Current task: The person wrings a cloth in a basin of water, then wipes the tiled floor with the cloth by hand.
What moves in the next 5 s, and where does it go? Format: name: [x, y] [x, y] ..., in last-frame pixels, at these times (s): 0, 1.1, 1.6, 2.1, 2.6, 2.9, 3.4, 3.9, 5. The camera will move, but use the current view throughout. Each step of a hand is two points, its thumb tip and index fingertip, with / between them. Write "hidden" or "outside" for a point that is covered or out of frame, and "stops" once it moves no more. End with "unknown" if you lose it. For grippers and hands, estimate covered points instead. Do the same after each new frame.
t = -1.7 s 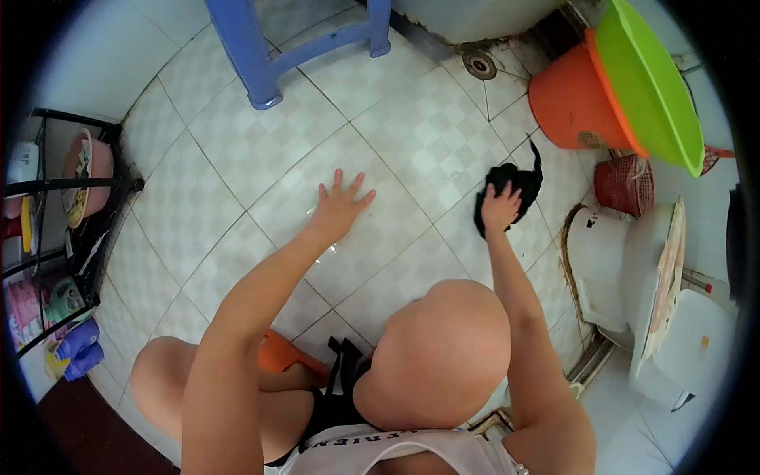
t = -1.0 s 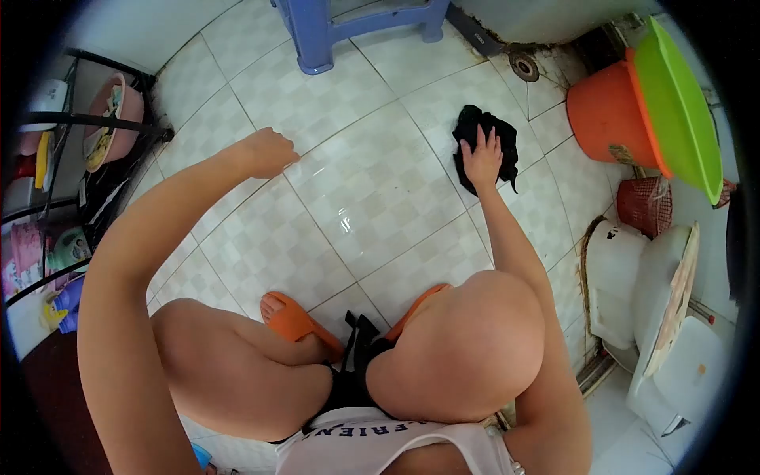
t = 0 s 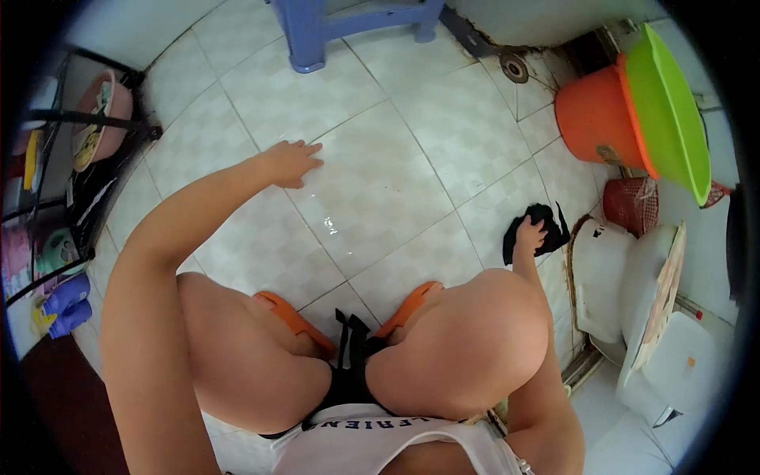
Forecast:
black cloth: [534, 233] [313, 165] [264, 90] [266, 99] [227, 112] [200, 96] [228, 152] [183, 96] [170, 72]
left hand: [295, 186]/[320, 164] [265, 203]/[276, 162] [213, 164]/[223, 127] [271, 155]/[260, 135] [232, 151]/[225, 138] [192, 120]/[189, 116] [227, 181]/[214, 172] [209, 116]/[173, 119] [204, 117]/[185, 104]
right hand: [524, 212]/[539, 217] [305, 204]/[294, 151] [248, 117]/[239, 71] [266, 152]/[254, 113] [228, 140]/[206, 118] [198, 117]/[173, 104] [240, 179]/[216, 156] [180, 113]/[162, 115] [156, 96]/[151, 82]

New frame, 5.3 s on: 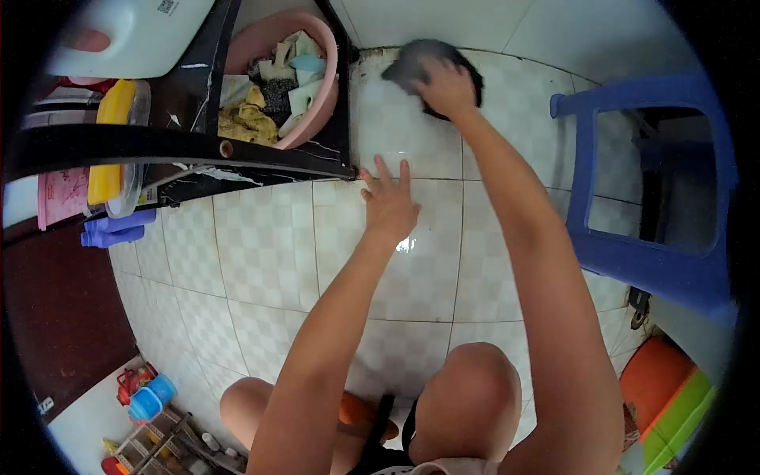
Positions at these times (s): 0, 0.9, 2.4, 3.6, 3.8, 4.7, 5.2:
black cloth: [436, 75] [428, 77] [493, 235] [572, 335] [571, 332] [601, 199] [566, 307]
blue plastic stool: [653, 202] [653, 202] [653, 202] [634, 166] [601, 141] [542, 99] [550, 110]
left hand: [415, 207]/[401, 163] [417, 209]/[403, 162] [434, 305]/[446, 269] [594, 272]/[586, 202] [560, 248]/[538, 171] [463, 195]/[444, 150] [455, 254]/[427, 216]
right hand: [409, 85]/[418, 59] [396, 86]/[408, 64] [469, 250]/[487, 219] [553, 339]/[576, 334] [553, 335]/[577, 331] [586, 201]/[606, 188] [549, 328]/[571, 307]

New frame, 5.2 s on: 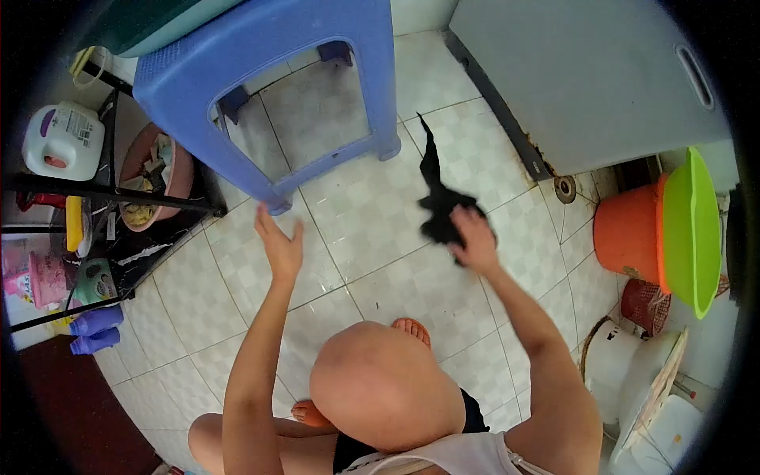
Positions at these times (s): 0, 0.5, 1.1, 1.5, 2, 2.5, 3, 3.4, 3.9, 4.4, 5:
black cloth: [451, 216] [432, 193] [269, 311] [259, 297] [213, 343] [202, 354] [208, 354] [178, 319] [162, 299] [131, 287] [128, 288]
left hand: [295, 220]/[257, 202] [279, 283]/[275, 261] [263, 343]/[252, 320] [264, 317]/[251, 297] [223, 361]/[211, 353] [221, 366]/[200, 358] [229, 377]/[216, 364] [204, 388]/[185, 373] [212, 385]/[186, 367] [210, 385]/[182, 364] [203, 375]/[176, 354]
right hand: [452, 245]/[455, 213] [414, 210]/[431, 182] [328, 323]/[285, 312] [302, 326]/[273, 292] [241, 365]/[215, 342] [226, 359]/[200, 358] [228, 372]/[211, 356] [188, 330]/[170, 314] [177, 308]/[163, 299] [129, 301]/[115, 281] [138, 292]/[121, 290]

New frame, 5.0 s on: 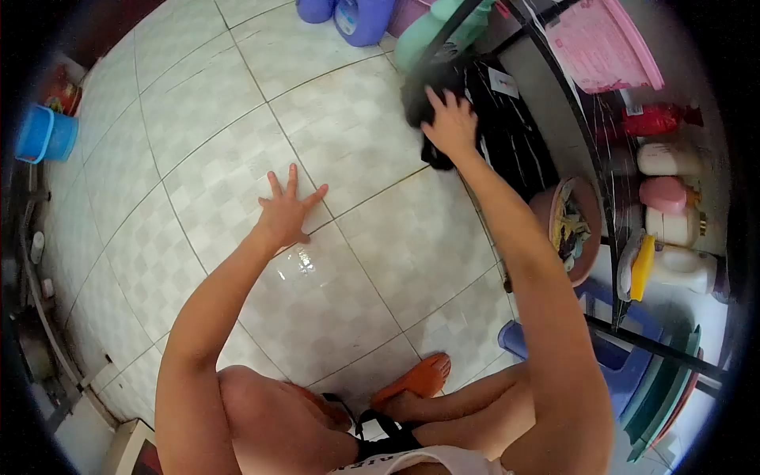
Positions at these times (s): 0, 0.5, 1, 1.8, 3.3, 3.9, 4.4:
black cloth: [437, 109] [440, 89] [521, 121] [427, 97] [338, 289] [250, 272] [253, 180]
left hand: [302, 245]/[325, 188] [307, 239]/[326, 184] [305, 240]/[327, 183] [304, 242]/[326, 184] [273, 290]/[300, 262] [232, 317]/[239, 303] [223, 272]/[216, 239]
right hand: [429, 129]/[434, 92] [446, 73]/[466, 64] [512, 121]/[529, 132] [421, 120]/[431, 88] [326, 339]/[316, 308] [257, 317]/[234, 282] [250, 210]/[230, 174]

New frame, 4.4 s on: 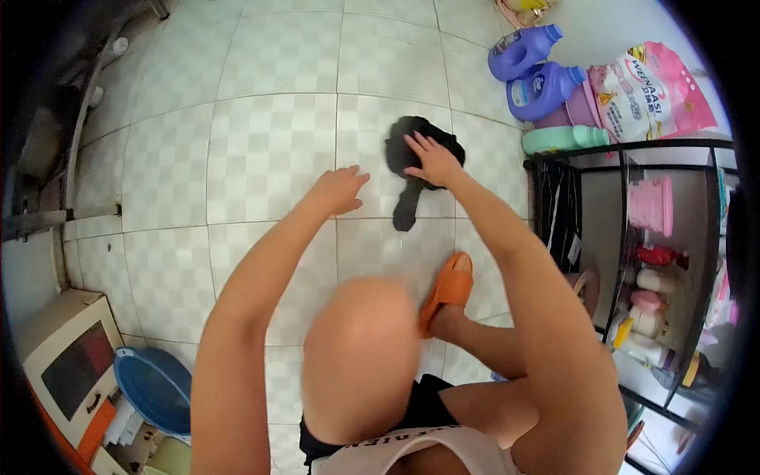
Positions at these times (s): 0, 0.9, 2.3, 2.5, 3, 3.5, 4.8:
black cloth: [423, 154] [454, 146] [479, 97] [470, 142] [462, 104] [460, 153] [440, 92]
left hand: [355, 203]/[367, 175] [413, 206]/[424, 172] [420, 185]/[420, 148] [421, 188]/[420, 148] [423, 192]/[436, 146] [404, 173]/[404, 128] [398, 168]/[397, 124]
right hand: [404, 173]/[406, 137] [432, 164]/[437, 133] [461, 101]/[478, 88] [454, 176]/[469, 150] [446, 110]/[461, 91] [448, 180]/[458, 152] [426, 103]/[436, 79]

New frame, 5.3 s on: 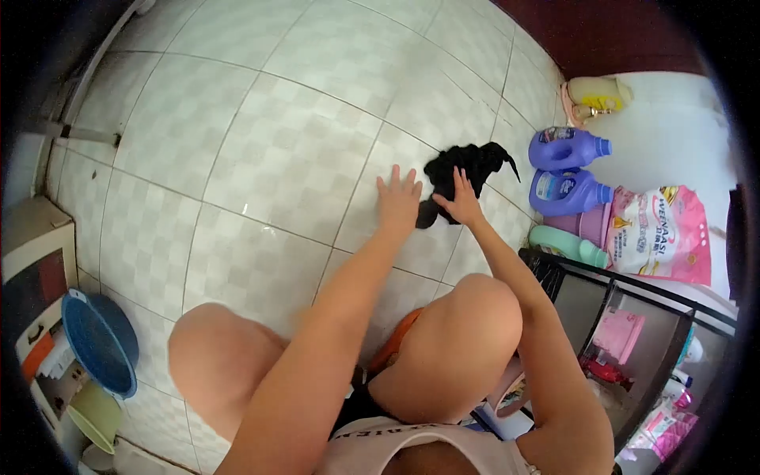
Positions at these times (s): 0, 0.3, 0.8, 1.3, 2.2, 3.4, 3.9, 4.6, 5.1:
black cloth: [463, 173] [460, 176] [479, 134] [456, 150] [438, 124] [424, 49] [484, 173] [496, 124] [515, 176]
left hand: [410, 204]/[417, 183] [402, 209]/[414, 194] [402, 204]/[420, 168] [398, 201]/[408, 156] [393, 153]/[389, 94] [392, 151]/[393, 95] [436, 173]/[450, 124] stops
right hand: [432, 195]/[456, 162] [432, 201]/[457, 166] [457, 144]/[475, 120] [439, 177]/[450, 146] [423, 141]/[429, 111] [409, 56]/[417, 38] [469, 190]/[484, 172] [487, 135]/[503, 124] [507, 172]/[523, 174]

